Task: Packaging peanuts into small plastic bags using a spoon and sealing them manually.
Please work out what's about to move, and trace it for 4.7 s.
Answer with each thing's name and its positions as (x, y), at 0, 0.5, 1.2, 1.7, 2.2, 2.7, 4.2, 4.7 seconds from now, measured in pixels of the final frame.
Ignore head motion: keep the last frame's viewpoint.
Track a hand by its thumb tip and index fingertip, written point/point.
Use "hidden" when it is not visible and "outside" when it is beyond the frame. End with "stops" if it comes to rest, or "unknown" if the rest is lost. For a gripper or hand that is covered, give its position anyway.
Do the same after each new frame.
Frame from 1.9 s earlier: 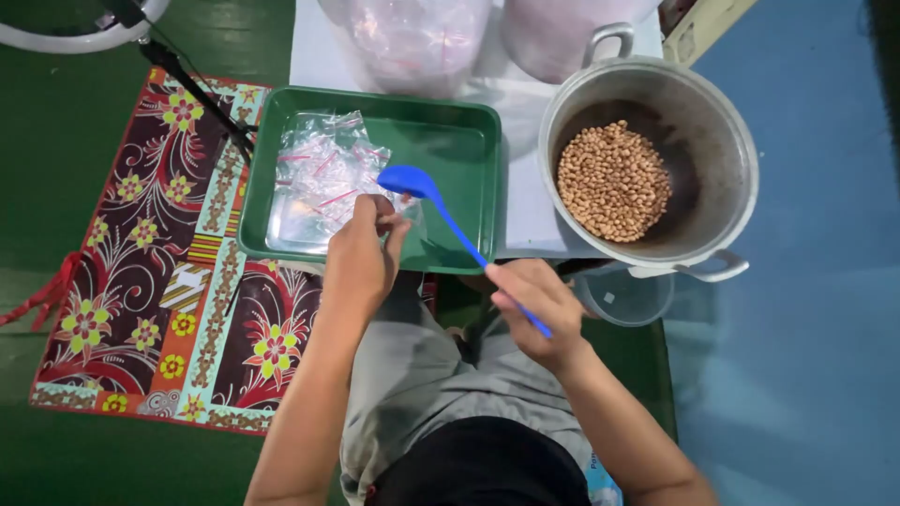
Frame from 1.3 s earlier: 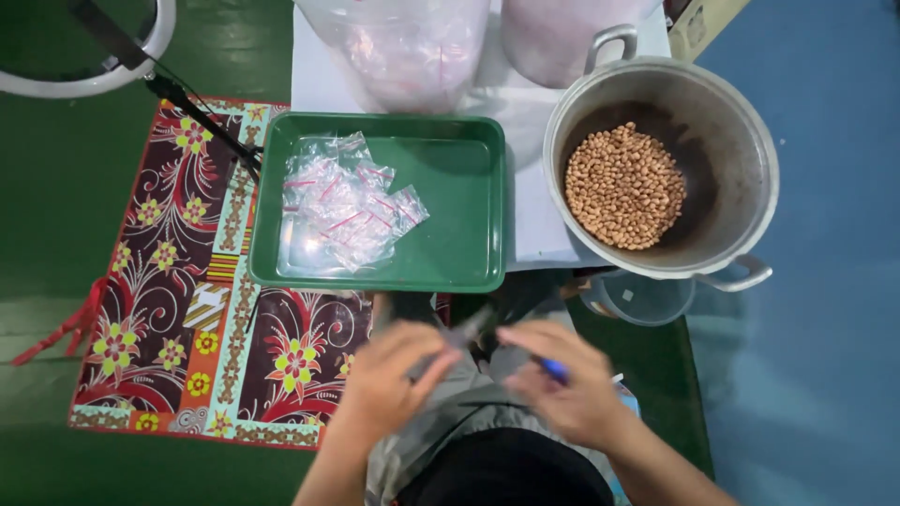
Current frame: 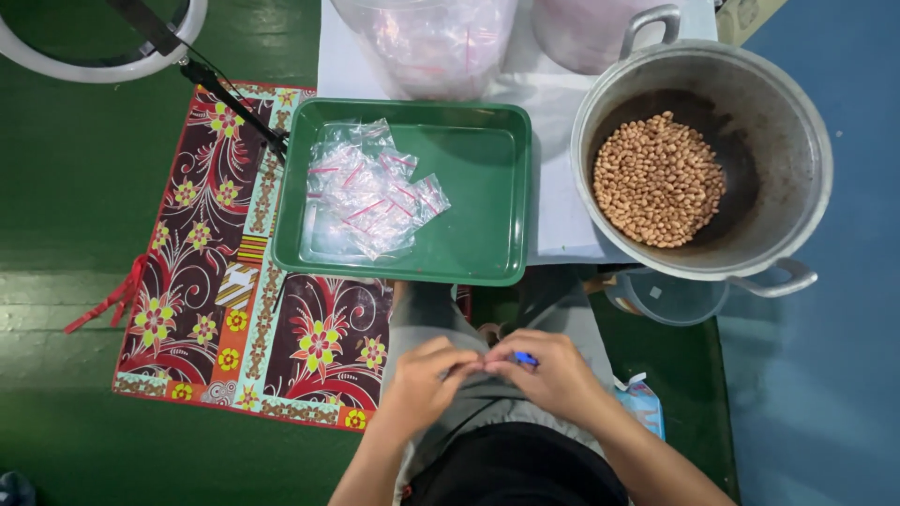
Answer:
blue plastic spoon: (525, 360) (546, 348) (539, 357) (527, 364) (530, 365) (527, 365) (550, 370) (533, 351)
left hand: (471, 370)/(477, 359) (106, 382)/(86, 392) (382, 173)/(378, 150) (400, 208)/(395, 203) (400, 202)/(400, 201) (399, 206)/(397, 208) (471, 371)/(472, 341) (485, 362)/(487, 335)
right hand: (494, 370)/(490, 363) (511, 365)/(510, 349) (515, 375)/(511, 359) (504, 382)/(499, 368) (508, 382)/(501, 367) (504, 384)/(497, 369) (511, 352)/(509, 346) (494, 360)/(494, 349)

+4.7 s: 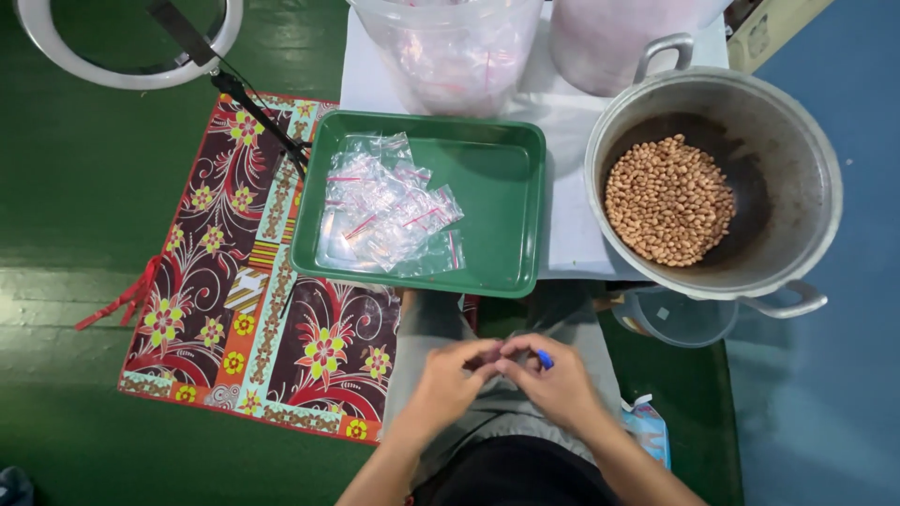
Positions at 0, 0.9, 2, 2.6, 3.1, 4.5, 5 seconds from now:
blue plastic spoon: (543, 361) (546, 358) (614, 377) (685, 253) (694, 261) (536, 296) (583, 360)
small clear zip bag: (495, 361) (494, 349) (475, 369) (492, 367) (496, 369) (468, 260) (514, 361)
left hand: (494, 371)/(498, 344) (498, 373)/(496, 369) (461, 389)/(474, 371) (466, 379)/(470, 365) (474, 383)/(476, 369) (473, 264)/(455, 255) (502, 368)/(503, 353)
right hand: (504, 369)/(504, 358) (505, 369)/(503, 362) (666, 334)/(617, 340) (691, 286)/(694, 264) (711, 290)/(711, 271) (565, 355)/(558, 327) (532, 374)/(541, 321)

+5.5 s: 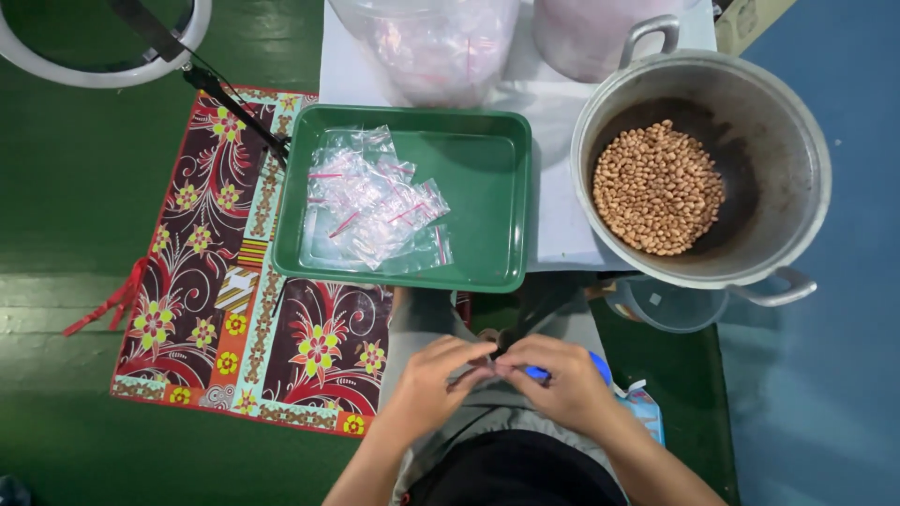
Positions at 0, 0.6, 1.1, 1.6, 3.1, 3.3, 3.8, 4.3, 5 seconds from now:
blue plastic spoon: (560, 371) (566, 367) (577, 364) (582, 373) (544, 383) (548, 388) (544, 358) (640, 358) (676, 230)
small clear zip bag: hidden hidden hidden hidden (500, 370) (496, 362) (501, 353) (486, 367) (476, 361)
left hand: (486, 377)/(493, 347) (484, 372)/(490, 366) (29, 400)/outside (412, 168)/(416, 122) (497, 383)/(492, 376) (504, 383)/(502, 380) (492, 381)/(506, 361) (468, 379)/(476, 362) (457, 369)/(461, 355)
right hand: (505, 375)/(500, 364) (510, 371)/(507, 366) (520, 365)/(519, 345) (527, 374)/(527, 356) (504, 381)/(507, 371) (513, 374)/(511, 371) (521, 366)/(526, 364) (745, 334)/(683, 313) (698, 261)/(700, 240)

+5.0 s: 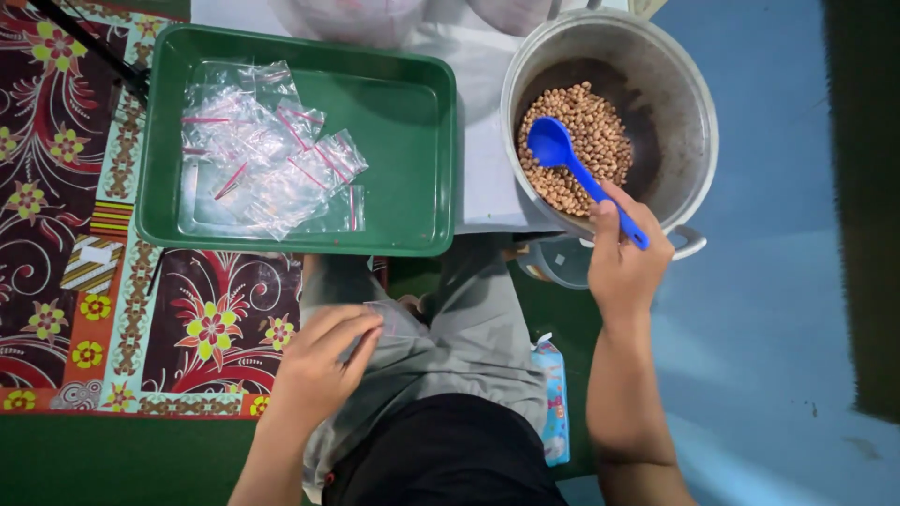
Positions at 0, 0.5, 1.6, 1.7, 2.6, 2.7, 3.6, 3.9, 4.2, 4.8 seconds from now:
blue plastic spoon: (585, 179) (589, 184) (613, 182) (618, 184) (547, 208) (518, 217) (549, 328) (465, 330) stops
small clear zip bag: (395, 323) (391, 308) (390, 309) (386, 300) (338, 225) (342, 219) (346, 263) (416, 331) stops
left hand: (374, 333)/(378, 319) (370, 321)/(371, 306) (369, 322)/(370, 307) (362, 304)/(367, 300) (331, 226)/(312, 217) (340, 220)/(316, 206) (360, 276)/(349, 270) (408, 342)/(409, 326) (408, 349)/(412, 312) (409, 341)/(407, 327)
right hand: (604, 208)/(605, 188) (614, 212)/(614, 196) (645, 215)/(642, 197) (655, 212)/(646, 199) (611, 237)/(596, 217) (578, 246)/(563, 226) (578, 330)/(542, 314) (428, 341)/(424, 332) stops

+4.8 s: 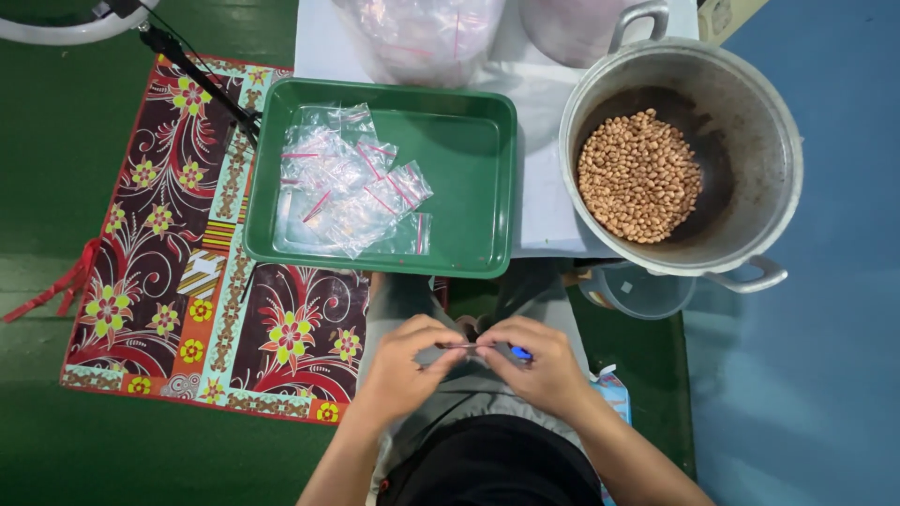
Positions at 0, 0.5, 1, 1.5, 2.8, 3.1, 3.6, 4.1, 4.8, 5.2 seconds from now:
blue plastic spoon: (520, 354) (527, 356) (589, 335) (651, 20) (540, 357) (521, 350) (502, 357) (500, 335) (495, 324) (502, 323)
small clear zip bag: (470, 350) (473, 354) (544, 294) hidden hidden hidden hidden hidden hidden hidden
small clear zip bag: (404, 233) (404, 233) (404, 233) (404, 233) (404, 233) (352, 208) (460, 317) (456, 336) stops
left hand: (462, 357)/(461, 343) (463, 363)/(464, 348) (455, 336)/(448, 313) (463, 369)/(459, 354) (352, 231)/(337, 204) (348, 216)/(342, 192) (431, 348)/(423, 338) (446, 341)/(448, 333) (453, 349)/(452, 346) (449, 341)/(450, 338)
right hand: (483, 355)/(481, 344) (483, 362)/(480, 351) (590, 268)/(613, 284) outside (480, 348)/(486, 337) (490, 357)/(489, 349) (481, 312)/(480, 306) (466, 343)/(465, 333) (459, 345)/(465, 336) (475, 338)/(473, 337)

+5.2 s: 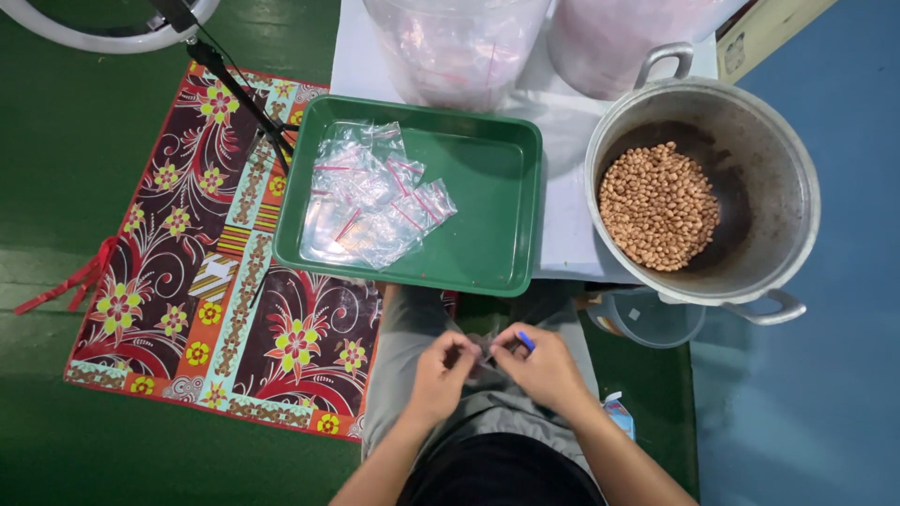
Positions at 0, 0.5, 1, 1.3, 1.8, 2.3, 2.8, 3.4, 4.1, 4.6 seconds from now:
blue plastic spoon: (526, 342) (515, 342) (568, 365) (571, 381) (705, 230) (675, 247) (694, 248) (656, 272) (560, 303) (548, 362)
small clear zip bag: (482, 354) (482, 338) (495, 354) (476, 341) (460, 328) (465, 332) (468, 334) (458, 263) (460, 251) (502, 364)
left hand: (472, 356)/(473, 353) (480, 376)/(484, 355) (482, 380)/(494, 351) (467, 353)/(470, 350) (451, 340)/(454, 331) (455, 345)/(457, 335) (457, 346)/(460, 338) (457, 275)/(450, 269) (469, 262)/(454, 256) (497, 378)/(497, 365)
right hand: (499, 355)/(497, 353) (494, 354)/(495, 353) (514, 361)/(523, 360) (559, 347)/(543, 353) (703, 270)/(717, 246) (686, 278)/(690, 259) (711, 281)/(713, 264) (705, 315)/(690, 288) (599, 390)/(582, 342) (518, 372)/(511, 366)

